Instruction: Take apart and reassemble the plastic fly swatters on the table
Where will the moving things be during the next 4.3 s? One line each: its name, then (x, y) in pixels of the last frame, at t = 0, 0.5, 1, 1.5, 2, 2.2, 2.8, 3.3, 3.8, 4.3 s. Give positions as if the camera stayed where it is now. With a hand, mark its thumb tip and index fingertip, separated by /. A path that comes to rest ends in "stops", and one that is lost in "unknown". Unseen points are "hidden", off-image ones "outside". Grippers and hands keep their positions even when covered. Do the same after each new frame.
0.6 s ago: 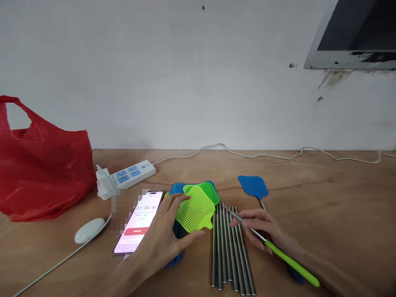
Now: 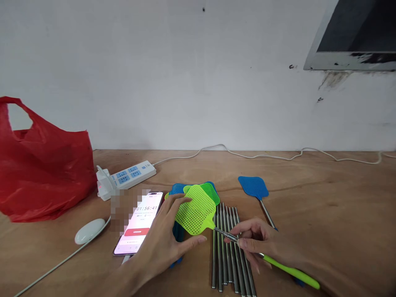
lime-yellow mesh swatter head: (196, 210) (193, 211) (195, 214) (198, 211) (259, 180) (274, 192) (261, 201) (276, 190) (299, 198) (276, 206)
metal rod with lime-yellow grip: (265, 257) (267, 254) (268, 256) (271, 261) (241, 246) (219, 231) (221, 245) (207, 244) (210, 242) (221, 237)
left hand: (200, 230)/(192, 200) (186, 208)/(184, 188) (188, 217)/(186, 191) (190, 215)/(188, 189) (192, 213)/(193, 225) (200, 223)/(202, 235) (217, 240)/(206, 257) (200, 245)/(188, 262) (198, 246)/(191, 260) (212, 243)/(205, 259)
right hand: (235, 242)/(223, 245) (235, 237)/(223, 242) (233, 240)/(222, 246) (234, 231)/(234, 247) (250, 202)/(245, 206) (248, 207)/(242, 207) (234, 219)/(231, 218) (254, 202)/(250, 202) (266, 199)/(258, 208) (246, 207)/(234, 217)

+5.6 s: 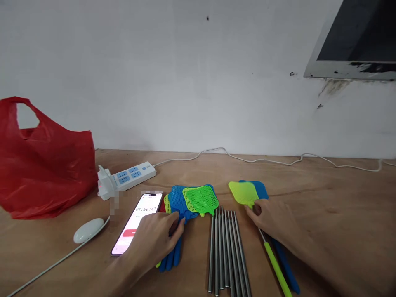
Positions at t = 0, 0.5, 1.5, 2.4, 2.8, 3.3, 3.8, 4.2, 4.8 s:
metal rod with lime-yellow grip: (267, 246) (271, 255) stops
blue handle grip: (178, 252) (178, 252) (179, 246) (192, 249) (192, 247) (194, 243) (202, 242) (222, 261) (275, 253)
telescopic metal rod: (243, 254) (243, 254) (255, 248) (249, 211) (238, 216) (239, 217) (227, 225) (237, 229) (259, 224)
blue mesh swatter head: (179, 201) (179, 201) (179, 201) (179, 201) (179, 201) (179, 201) (179, 201) (179, 201) (183, 209)
left hand: (182, 218)/(171, 233) (184, 228)/(172, 240) (181, 237)/(173, 243) (188, 251)/(184, 257) (189, 251)/(190, 251) (193, 246)/(196, 246) (200, 248)/(200, 246) (200, 244)/(201, 238) (190, 226)/(186, 202)
right hand: (247, 205)/(263, 218) (238, 227)/(251, 237) (244, 225)/(253, 232) (251, 201)/(253, 206) (247, 210)/(241, 211) (246, 211)/(242, 213) (243, 216)/(234, 216) (243, 213)/(236, 220) (249, 200)/(246, 215)

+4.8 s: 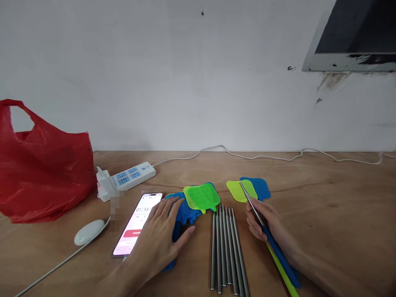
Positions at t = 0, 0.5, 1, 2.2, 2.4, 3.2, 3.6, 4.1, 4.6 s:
blue handle grip: (277, 249) (279, 256) (278, 256) (278, 257) (278, 258) (279, 266) (289, 278) stops
telescopic metal rod: (260, 220) (259, 223) (259, 223) (258, 224) (259, 225) (253, 234) (251, 252) stops
blue mesh swatter head: (183, 208) (182, 211) (182, 213) (181, 219) (182, 218) (194, 231) (194, 225) (189, 215) (189, 214)
left hand: (191, 224)/(186, 201) (193, 231)/(183, 199) (192, 235)/(182, 202) (187, 242)/(181, 207) (190, 240)/(184, 200) (191, 224)/(191, 200) (188, 217)/(189, 197) (183, 209)/(182, 191) (183, 210)/(180, 190)
right hand: (250, 197)/(247, 212) (248, 198)/(246, 213) (248, 199)/(245, 213) (247, 200)/(243, 213) (247, 200)/(242, 214) (238, 212)/(235, 232) (233, 239)/(221, 239) (235, 242)/(219, 235) (233, 239)/(219, 236)

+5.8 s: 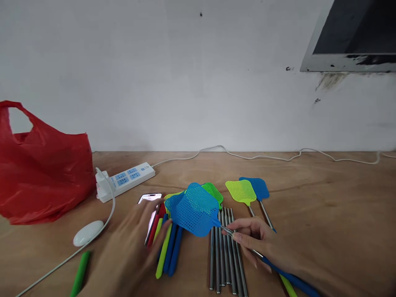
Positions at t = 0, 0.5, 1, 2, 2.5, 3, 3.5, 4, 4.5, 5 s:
blue handle grip: (289, 276) (287, 270) (292, 274) (271, 273) (212, 237) (212, 237) (274, 270) (276, 271) (272, 277) (272, 277)
telescopic metal rod: (252, 250) (257, 236) (261, 238) (262, 234) (236, 215) (238, 219) (265, 231) (261, 235) (258, 240) (258, 240)
blue mesh swatter head: (195, 210) (211, 187) (213, 184) (241, 178) (268, 182) (275, 187) (252, 176) (242, 189) (242, 193) (242, 193)
green handle grip: (80, 274) hidden hidden (180, 257) (180, 257) (180, 257) (180, 257) (180, 257) (180, 256) (187, 255)
right hand: (231, 233)/(223, 233) (238, 213)/(226, 214) (239, 209)/(228, 209) (245, 199)/(243, 206) (253, 196)/(247, 198) (254, 200)/(250, 199) (249, 194)/(251, 199) (245, 205)/(251, 208) (241, 212)/(246, 217) (241, 228)/(248, 235)

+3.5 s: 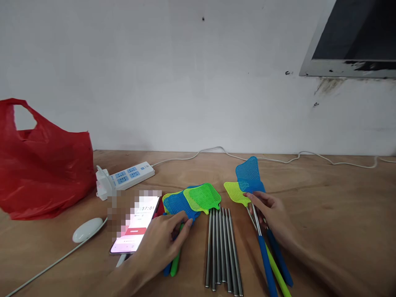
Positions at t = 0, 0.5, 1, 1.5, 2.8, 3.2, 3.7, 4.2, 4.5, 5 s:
telescopic metal rod: (258, 229) (256, 233) (253, 237) stops
blue mesh swatter head: (249, 177) (240, 190) (232, 196) stops
green handle grip: (176, 257) (176, 257) (177, 254) (184, 253) (193, 235) (194, 236) (198, 247) (276, 262) stops
telescopic metal rod: (235, 252) (235, 252) (235, 252) (239, 251) (236, 210) (237, 211) (225, 230) (250, 224) (253, 223) (254, 224)
green mesh swatter head: (204, 197) (204, 197) (204, 197) (204, 197) (204, 197) (204, 197) (204, 197) (204, 197) (205, 199) (199, 204)
left hand: (191, 221)/(184, 235) (184, 217)/(174, 232) (186, 233)/(176, 243) (190, 244)/(178, 253) (196, 239)/(196, 238) (196, 239)/(197, 239) (201, 251)/(203, 249) (200, 243)/(204, 213) (200, 234)/(203, 211) (206, 223)/(204, 202)
right hand: (246, 194)/(248, 199) (242, 205)/(248, 208) (239, 213)/(243, 218) (238, 228)/(244, 235) (246, 205)/(241, 206) (245, 205)/(240, 207) (232, 224)/(226, 227) (241, 202)/(237, 214) stops

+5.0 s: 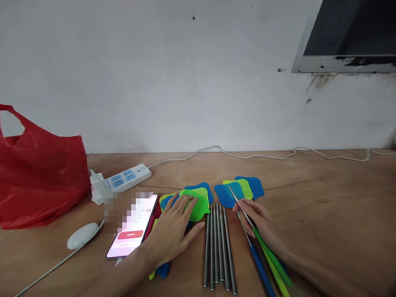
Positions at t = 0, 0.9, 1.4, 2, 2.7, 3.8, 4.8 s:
green handle grip: (272, 257) (269, 258) (278, 269) (277, 271) (280, 272) (282, 274) (284, 274)
telescopic metal rod: (250, 222) (246, 223) (241, 242) (241, 245) (243, 241) (245, 249) (248, 250)
green mesh swatter head: (196, 205) (188, 215) (190, 207) (190, 206) (186, 212) (188, 218) (192, 217)
left hand: (203, 223)/(201, 202) (195, 228)/(193, 208) (195, 223)/(192, 206) (196, 224)/(193, 213) (181, 204)/(179, 188) (185, 209)/(183, 188) (187, 212)/(188, 188)
right hand: (239, 199)/(235, 213) (235, 203)/(232, 217) (225, 231)/(219, 229) (222, 236)/(219, 233) (223, 234)/(222, 228) (223, 245)/(226, 238) (223, 242)/(226, 237)

